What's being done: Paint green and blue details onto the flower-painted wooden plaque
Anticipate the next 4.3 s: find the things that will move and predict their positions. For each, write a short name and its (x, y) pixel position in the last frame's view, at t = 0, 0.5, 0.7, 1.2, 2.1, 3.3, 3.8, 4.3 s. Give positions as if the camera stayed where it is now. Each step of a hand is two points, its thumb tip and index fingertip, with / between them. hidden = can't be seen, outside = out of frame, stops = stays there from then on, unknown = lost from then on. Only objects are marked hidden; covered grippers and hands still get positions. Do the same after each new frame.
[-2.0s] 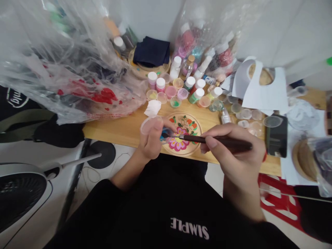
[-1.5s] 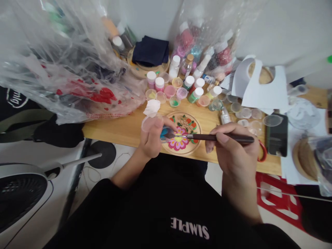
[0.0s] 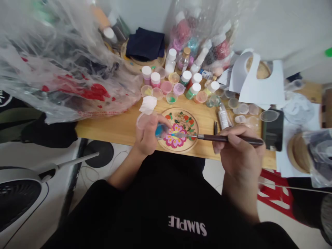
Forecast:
palette knife with dark wooden handle: (218, 138) (228, 144) (225, 142) (223, 141) (224, 141) stops
small lidded plastic cup of blue paint: (160, 130) (142, 129) stops
left hand: (155, 115)/(170, 133) (115, 119)/(149, 127) (112, 120)/(149, 127) (115, 119)/(150, 127) (130, 113)/(149, 129) (131, 112)/(151, 128) (136, 112)/(151, 128) (134, 111)/(151, 128)
right hand: (223, 133)/(225, 137) (236, 144)/(236, 145) (232, 142)/(232, 143) (229, 140)/(228, 142) (229, 140)/(231, 142) stops

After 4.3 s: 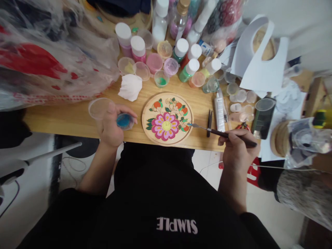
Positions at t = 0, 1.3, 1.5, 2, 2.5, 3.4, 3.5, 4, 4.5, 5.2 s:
palette knife with dark wooden handle: (222, 134) (223, 132) (226, 131) (184, 141) (194, 144) (210, 146) (210, 145) (219, 147) (232, 137) (221, 136)
small lidded plastic cup of blue paint: (124, 120) (124, 121) (124, 121) (141, 129) (143, 131) (149, 135) (151, 135) (156, 132) (142, 126) (132, 123)
left hand: (106, 96)/(135, 119) (101, 98)/(135, 118) (103, 100)/(137, 120) (130, 113)/(155, 131) (132, 116)/(159, 133) (141, 117)/(164, 136) (145, 117)/(166, 136) (149, 108)/(171, 131) (130, 106)/(156, 126) (96, 115)/(143, 120)
right hand: (227, 133)/(229, 135) (228, 130)/(230, 133) (233, 128)/(234, 132) (178, 142)/(177, 144) (189, 140)/(190, 145) (214, 141)/(212, 147) (218, 139)/(216, 145) (229, 142)/(229, 148) (248, 135)/(244, 140) (227, 136)/(228, 135)

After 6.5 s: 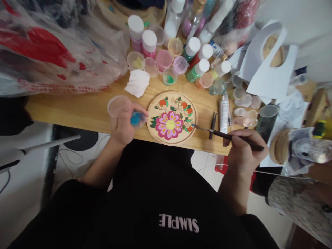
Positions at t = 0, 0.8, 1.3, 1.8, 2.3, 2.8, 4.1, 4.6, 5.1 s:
palette knife with dark wooden handle: (226, 136) (228, 134) (224, 134) (225, 135) (224, 135) (224, 135) (232, 132) (232, 125) (223, 111)
small lidded plastic cup of blue paint: (137, 119) (137, 119) (138, 119) (139, 119) (138, 119) (138, 119) (139, 119) (189, 91) (178, 92)
left hand: (124, 98)/(148, 118) (123, 98)/(148, 118) (126, 98)/(148, 117) (125, 96)/(147, 119) (123, 94)/(146, 117) (124, 95)/(147, 117) (129, 99)/(144, 120) (217, 59)/(186, 103) (189, 70)/(180, 98)
right hand: (230, 137)/(232, 134) (232, 133)/(233, 134) (232, 132)/(233, 134) (235, 131)/(233, 136) (232, 132)/(231, 135) (232, 133)/(232, 135) (241, 131)/(239, 135) (254, 127)/(243, 131) (231, 103)/(225, 112)

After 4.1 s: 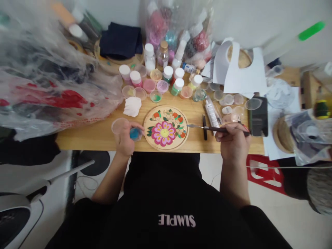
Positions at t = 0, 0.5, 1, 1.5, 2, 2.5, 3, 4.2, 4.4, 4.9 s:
palette knife with dark wooden handle: (218, 129) (213, 123) (196, 114) (190, 114) (191, 116) (191, 116) (195, 117) (213, 140) stops
small lidded plastic cup of blue paint: (135, 133) (164, 106) (161, 108) stops
left hand: (125, 120)/(141, 134) (171, 85)/(168, 114) (162, 92)/(166, 111) (164, 96)/(169, 113) (162, 94)/(165, 114) (162, 94)/(163, 114) (162, 95)/(167, 113) (159, 96)/(168, 111) stops
right hand: (225, 127)/(225, 131) (231, 121)/(225, 127) (200, 107)/(199, 114) (193, 107)/(193, 114) (196, 111)/(196, 116) (195, 110)/(194, 116) (201, 110)/(201, 118) (217, 139)/(217, 138) stops

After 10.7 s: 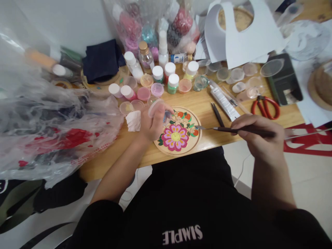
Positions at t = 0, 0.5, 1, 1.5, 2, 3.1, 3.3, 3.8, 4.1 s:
palette knife with dark wooden handle: (233, 130) (233, 131) (234, 132) (236, 133) (239, 126) (201, 111) (200, 110) (195, 107) (194, 109)
left hand: (160, 104)/(174, 117) (161, 104)/(173, 116) (161, 104)/(173, 116) (161, 104)/(174, 116) (157, 101)/(170, 113) (154, 101)/(166, 114) unknown
right hand: (234, 130)/(234, 128) (233, 131)/(234, 128) (235, 131)/(235, 130) (237, 132)/(237, 131) (244, 123)/(243, 124) (201, 104)/(199, 112) (196, 107)/(193, 110) (190, 106)/(187, 108) (186, 110)/(186, 113)

